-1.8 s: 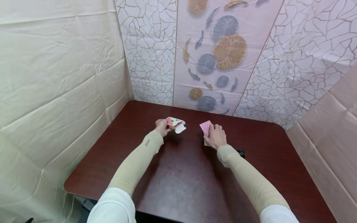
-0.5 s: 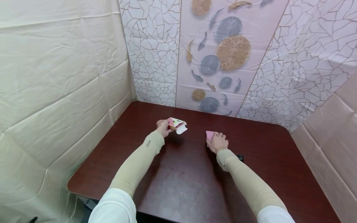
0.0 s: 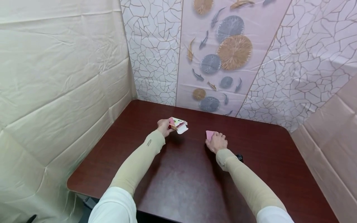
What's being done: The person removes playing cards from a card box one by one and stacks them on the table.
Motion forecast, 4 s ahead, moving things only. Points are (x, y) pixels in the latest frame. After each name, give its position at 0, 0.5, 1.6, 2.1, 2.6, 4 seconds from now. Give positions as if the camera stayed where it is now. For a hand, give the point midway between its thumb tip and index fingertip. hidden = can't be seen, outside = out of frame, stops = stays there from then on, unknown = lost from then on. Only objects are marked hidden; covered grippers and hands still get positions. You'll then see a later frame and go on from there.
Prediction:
pink-backed playing card: hidden hidden hidden (186, 128) (187, 129) (213, 134)
right hand: (215, 136) (214, 135) (190, 128) (190, 129) (190, 132) (216, 138)

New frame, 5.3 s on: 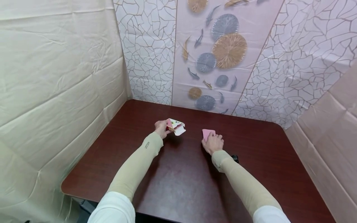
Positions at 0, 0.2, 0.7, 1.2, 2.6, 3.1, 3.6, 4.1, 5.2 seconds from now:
pink-backed playing card: hidden hidden hidden hidden (184, 130) (186, 131) (202, 129) (209, 132) (207, 133)
right hand: (211, 138) (211, 137) (201, 126) (189, 126) (187, 131) (195, 134) (208, 134) (214, 134) (211, 136)

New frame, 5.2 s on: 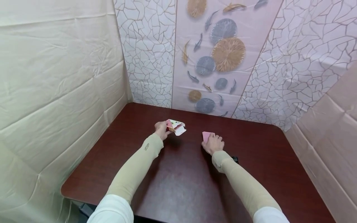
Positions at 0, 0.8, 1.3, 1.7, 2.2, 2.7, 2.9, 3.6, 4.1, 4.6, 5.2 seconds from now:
pink-backed playing card: hidden hidden hidden hidden (180, 129) (180, 131) (180, 130) (197, 126) (209, 129) (207, 134) (206, 136)
right hand: (211, 139) (191, 129) (186, 129) (186, 130) (187, 131) (186, 133) (188, 133) (203, 128) (212, 130) (212, 136) (211, 137)

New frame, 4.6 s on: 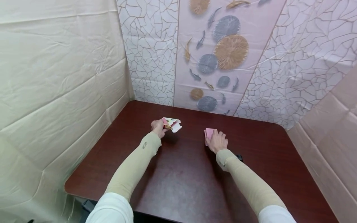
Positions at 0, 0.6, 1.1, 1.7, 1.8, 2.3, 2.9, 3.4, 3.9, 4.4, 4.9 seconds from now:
open playing card box: (172, 123) (171, 124) (175, 124) (180, 122) (181, 122) (184, 125) (184, 122) (180, 121) (178, 124) stops
pink-backed playing card: (210, 133) (209, 134) (213, 139) stops
left hand: (166, 120) (166, 120) (169, 119) (177, 118) (178, 118) (181, 120) (182, 118) (178, 117) (177, 120) (176, 123) (177, 124)
right hand: (214, 135) (213, 135) (208, 127) (188, 126) (189, 126) (191, 128) (192, 126) (188, 127) (187, 130) stops

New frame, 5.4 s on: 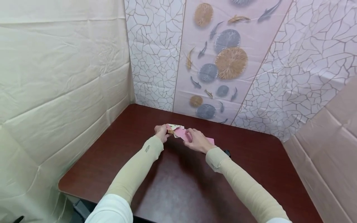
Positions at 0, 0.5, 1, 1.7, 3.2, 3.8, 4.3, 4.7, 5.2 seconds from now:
open playing card box: (173, 128) (174, 130) (174, 132) (174, 132) (180, 133) (177, 131) (179, 131) stops
pink-backed playing card: (181, 133) (202, 132) (209, 139) (206, 141) (211, 142) (211, 142) hidden hidden hidden
pink-backed playing card: hidden hidden hidden hidden hidden (190, 134) (199, 134) (210, 136) (207, 138)
right hand: (189, 137) (206, 136) (213, 140) (210, 142) (189, 138) (187, 140) (199, 138) (210, 139) (210, 141)

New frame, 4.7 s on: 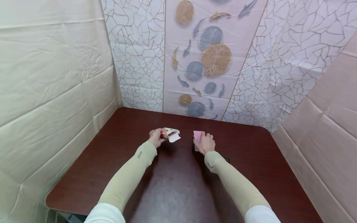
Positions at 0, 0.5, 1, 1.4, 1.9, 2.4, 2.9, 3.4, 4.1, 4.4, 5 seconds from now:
pink-backed playing card: hidden hidden hidden hidden hidden hidden hidden (172, 135) (189, 133) (200, 135) (197, 139)
right hand: (201, 137) (201, 139) (202, 138) (188, 132) (177, 134) (177, 136) (179, 134) (175, 138) (194, 138) (203, 137) (202, 140)

